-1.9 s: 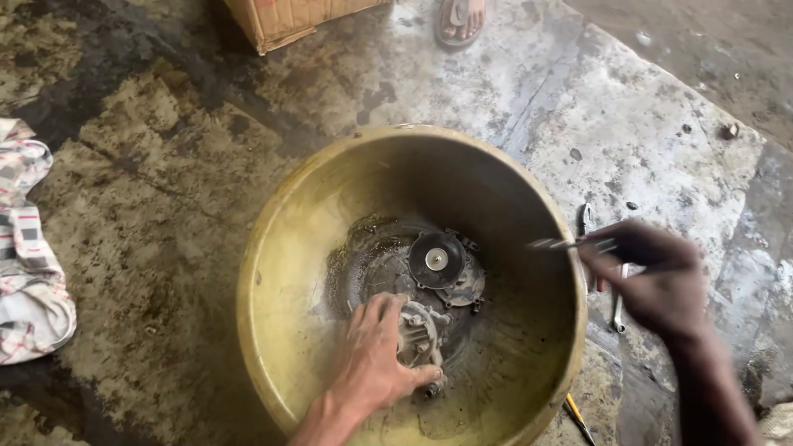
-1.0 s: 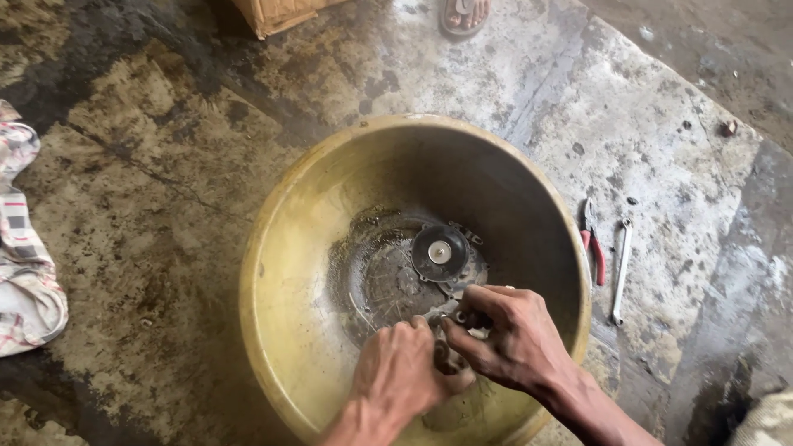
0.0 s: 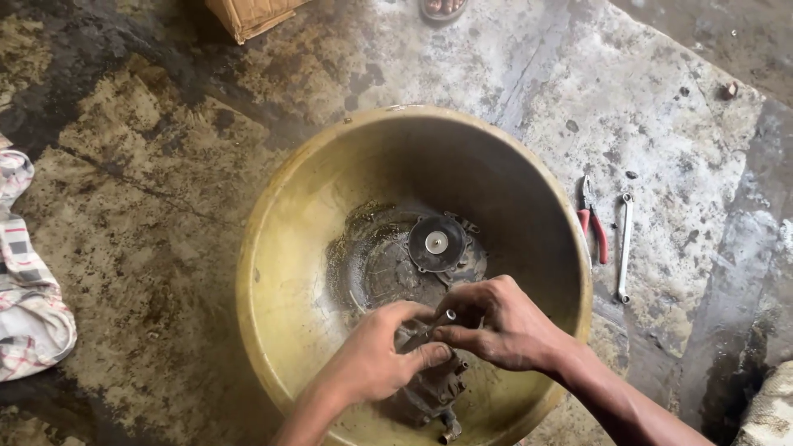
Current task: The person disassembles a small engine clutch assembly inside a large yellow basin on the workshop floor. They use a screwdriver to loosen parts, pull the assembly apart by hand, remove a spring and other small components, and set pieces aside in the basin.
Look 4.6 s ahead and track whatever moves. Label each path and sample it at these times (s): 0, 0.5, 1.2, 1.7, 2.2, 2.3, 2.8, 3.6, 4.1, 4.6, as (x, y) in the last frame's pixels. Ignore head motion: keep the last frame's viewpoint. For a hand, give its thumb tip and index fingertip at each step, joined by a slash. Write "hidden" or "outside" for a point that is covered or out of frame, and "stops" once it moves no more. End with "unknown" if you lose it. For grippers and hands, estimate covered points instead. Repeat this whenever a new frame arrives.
grey cast metal clutch assembly: (424, 387) (417, 386) (419, 394) (422, 388) (424, 384) (423, 384) (432, 377) (409, 413) (398, 284) (409, 297)
tubular steel socket driver: (435, 325) (431, 328) (437, 328) (423, 324) (435, 316) (433, 316) (433, 330) (432, 352) (461, 257) (434, 257)
long silver ring spanner: (624, 248) (624, 248) hidden hidden (527, 372) (520, 380) (502, 316) (470, 200) (506, 269) (535, 322)
left hand: (445, 356)/(433, 321) (422, 350)/(429, 340) (429, 350)/(430, 331) (425, 344)/(437, 342) (426, 340)/(430, 327) (423, 341)/(432, 333) (463, 445)/(405, 316) outside/(449, 389) (427, 324)/(387, 243) (429, 306)/(392, 256)
right hand: (444, 334)/(441, 324) (612, 236)/(628, 233) (630, 215)/(616, 236) (431, 315)/(427, 317) (448, 301)/(451, 334) (444, 304)/(444, 338) (440, 304)/(453, 327) (459, 351)/(457, 326) (494, 241)/(488, 249) (466, 232)/(462, 260)

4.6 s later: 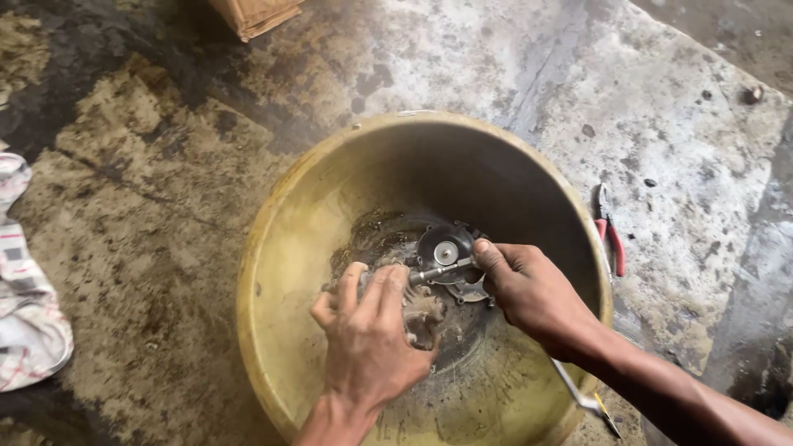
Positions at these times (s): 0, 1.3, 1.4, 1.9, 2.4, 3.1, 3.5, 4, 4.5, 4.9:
grey cast metal clutch assembly: (418, 312) (411, 330) (416, 336) (424, 319) (410, 418) (405, 317) (408, 313) (421, 306) (427, 411) (403, 309)
tubular steel socket driver: (444, 270) (478, 282) (469, 290) (471, 281) (478, 415) (472, 303) (474, 295) (475, 295) (482, 432) (473, 302)
long silver ring spanner: (555, 362) hidden hidden (583, 383) (576, 259) (601, 375) (594, 391) (551, 331) (502, 264) (536, 339)
left hand: (438, 321)/(399, 269) (433, 368)/(398, 271) (438, 365)/(400, 275) (465, 325)/(417, 265) outside/(462, 343) (424, 338)/(375, 250) (431, 317)/(388, 246) (427, 305)/(404, 250) outside/(480, 357) (431, 339)/(381, 239)
right hand: (477, 244)/(474, 272) (535, 258)/(526, 282) (512, 264)/(513, 293) (524, 257)/(526, 308) (533, 364)/(511, 348) (525, 280)/(525, 312) (504, 262)/(521, 297) (504, 265)/(505, 318) (519, 414)/(488, 382) (544, 288)/(527, 295)

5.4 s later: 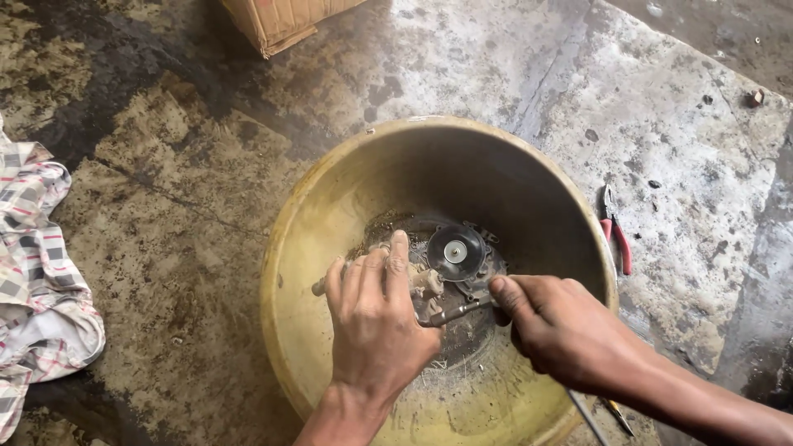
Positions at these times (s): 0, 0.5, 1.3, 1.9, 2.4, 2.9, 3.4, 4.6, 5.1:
grey cast metal clutch assembly: (419, 290) (454, 364) (428, 305) (422, 292) (468, 386) (434, 310) (438, 294) (442, 333) (449, 350)
tubular steel socket driver: (458, 311) (481, 380) (453, 300) (453, 305) (458, 292) (462, 278) (462, 289) (436, 303) (461, 319)
long silver ring spanner: (572, 394) (597, 270) (588, 381) (558, 383) (508, 207) (542, 285) (574, 359) hidden (662, 290)
left hand: (434, 289)/(391, 235) (460, 434)/(473, 282) (441, 327)/(404, 236) (420, 296)/(402, 246) outside/(506, 335) (450, 336)/(425, 246) (431, 303)/(420, 239) (456, 297)/(449, 312) (466, 332)/(464, 310)
right hand: (489, 281)/(509, 328) (501, 344)/(518, 324) (492, 274)/(499, 295) (482, 273)/(492, 326) (495, 341)/(474, 308) (523, 256)/(498, 257) (488, 259)/(516, 299) (447, 306)/(435, 285) (672, 227)/(655, 244)

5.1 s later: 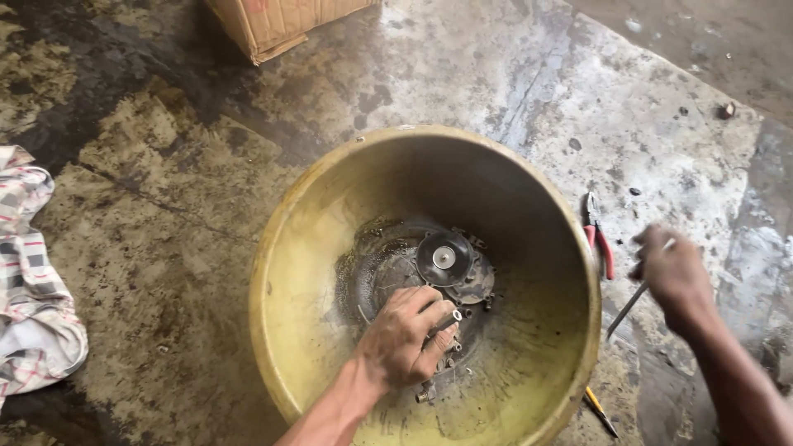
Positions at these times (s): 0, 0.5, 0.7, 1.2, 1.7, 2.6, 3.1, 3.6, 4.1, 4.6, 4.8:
grey cast metal clutch assembly: (436, 352) (412, 285) (415, 296) (416, 302) (417, 306) (429, 305) (430, 303) (425, 274) (432, 275) (454, 269) (457, 262)
tubular steel socket driver: (447, 321) (437, 288) (435, 300) (430, 331) (478, 263) (471, 292) (471, 292) (462, 264) (456, 267) (471, 253) (468, 248)
long silver ring spanner: (639, 292) (609, 323) stops
left hand: (452, 333)/(451, 312) (436, 293)/(424, 265) (424, 321)/(414, 255) (380, 305)/(414, 282) (447, 337)/(385, 342) (441, 348)/(401, 318) (431, 341)/(403, 324) (387, 313)/(389, 289) (447, 300)/(426, 246) (441, 288)/(454, 237) (447, 277)/(456, 242)
right hand: (648, 232)/(632, 249) (431, 302)/(437, 285) (429, 324)/(427, 323) (438, 346)/(436, 328) (481, 264)/(485, 256) (449, 295)/(439, 271) (456, 297)/(444, 282) (457, 271)/(450, 253) (460, 274)/(450, 264) (464, 259)/(463, 238) (472, 248)/(476, 240)

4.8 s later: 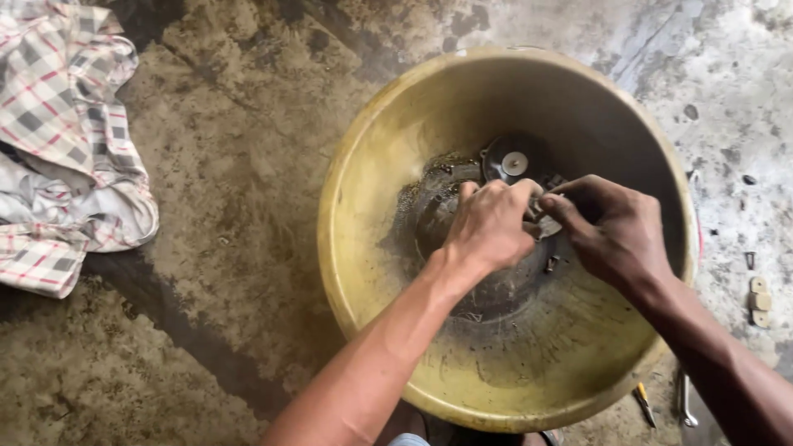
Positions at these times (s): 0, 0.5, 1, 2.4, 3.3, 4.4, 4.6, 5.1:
grey cast metal clutch assembly: (527, 217) (528, 224) (523, 227) (504, 225) (505, 222) (499, 223) stops
tubular steel socket driver: (545, 202) (548, 206) (545, 208) (523, 210) (529, 216) (507, 217) (513, 224) (520, 211)
left hand: (512, 230)/(530, 196) (536, 231)/(536, 221) (528, 237)/(536, 228) (530, 230)/(525, 226) (532, 238)/(519, 229) (523, 241)/(527, 236) (529, 226)/(510, 243) (534, 237)/(526, 234)
right hand: (551, 203)/(555, 196) (549, 205)/(549, 193) (545, 209)/(557, 194) (520, 212)/(526, 199) (541, 218)/(527, 205) (544, 217)/(534, 208) (518, 235)/(516, 219) (522, 214)/(515, 202)

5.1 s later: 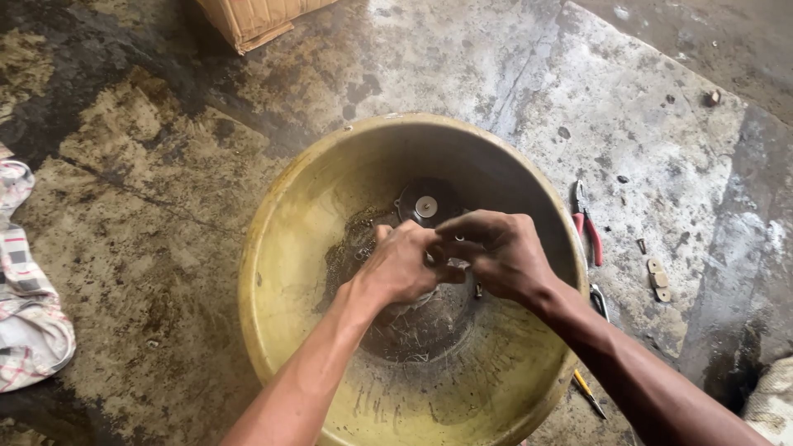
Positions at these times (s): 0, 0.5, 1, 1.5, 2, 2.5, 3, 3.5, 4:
grey cast metal clutch assembly: (429, 265) (430, 269) (433, 259) (432, 267) (436, 268) (421, 269) (421, 270) (417, 274) (419, 279)
tubular steel socket driver: (446, 248) (442, 244) (456, 243) (451, 247) (481, 241) (483, 236) (444, 261) (436, 264) (433, 267)
left hand: (463, 270)/(456, 268) (454, 270)/(447, 271) (447, 275)/(450, 261) (449, 277)/(446, 271) (441, 277)/(457, 256) (421, 300)/(414, 258) (429, 303)/(409, 262) (434, 277)/(429, 255) (437, 272)/(429, 237)
right hand: (448, 251)/(440, 240) (454, 246)/(440, 231) (459, 249)/(453, 240) (464, 253)/(440, 229) (495, 233)/(489, 223) (497, 230)/(496, 216) (440, 271)/(448, 255) (425, 288)/(423, 255) (432, 270)/(428, 259)

